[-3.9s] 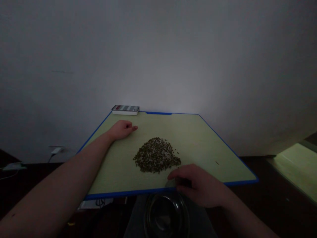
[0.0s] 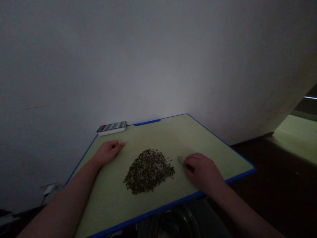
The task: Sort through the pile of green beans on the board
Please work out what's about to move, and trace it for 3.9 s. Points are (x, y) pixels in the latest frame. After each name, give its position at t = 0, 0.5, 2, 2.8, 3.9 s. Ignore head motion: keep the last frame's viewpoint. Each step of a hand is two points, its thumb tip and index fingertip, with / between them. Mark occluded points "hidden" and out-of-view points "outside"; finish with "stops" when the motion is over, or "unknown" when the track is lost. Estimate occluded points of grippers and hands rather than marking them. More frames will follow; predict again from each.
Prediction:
clear plastic ruler: (187, 165) (182, 167) (146, 138) (171, 152) (178, 160)
right hand: (188, 167)/(184, 168) (183, 168)/(180, 171) (151, 138)/(143, 138) (173, 149)/(165, 151) (178, 159)/(172, 163)

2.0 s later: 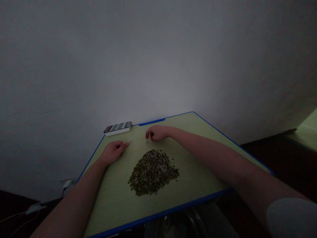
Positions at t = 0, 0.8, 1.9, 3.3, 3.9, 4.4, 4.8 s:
clear plastic ruler: (150, 138) (176, 153) (183, 162) (191, 167) (191, 172) (195, 175) (196, 175)
right hand: (155, 139)/(147, 139) (177, 150)/(170, 152) (183, 160)/(177, 165) (190, 166)/(182, 171) (190, 170)/(182, 176) (193, 174)/(188, 180) (192, 172)/(187, 177)

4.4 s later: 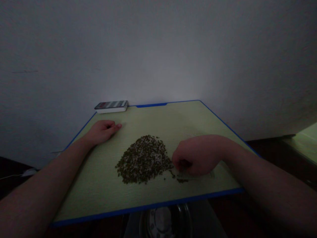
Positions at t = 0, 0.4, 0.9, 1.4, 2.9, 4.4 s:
clear plastic ruler: (193, 171) (194, 170) (193, 170) (194, 166) (197, 163) (190, 162)
right hand: (192, 169)/(183, 174) (191, 167)/(183, 171) (191, 169)/(182, 173) (191, 163)/(183, 166) (195, 158)/(186, 160) (187, 158)/(180, 160)

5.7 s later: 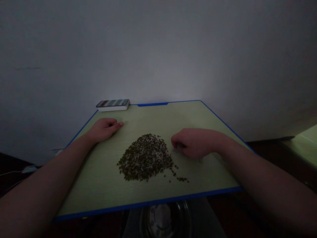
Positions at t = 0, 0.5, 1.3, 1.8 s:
clear plastic ruler: (187, 153) (182, 151) (191, 160) (190, 165)
right hand: (184, 149)/(178, 150) (179, 147)/(172, 150) (187, 155)/(180, 158) (187, 159)/(180, 161)

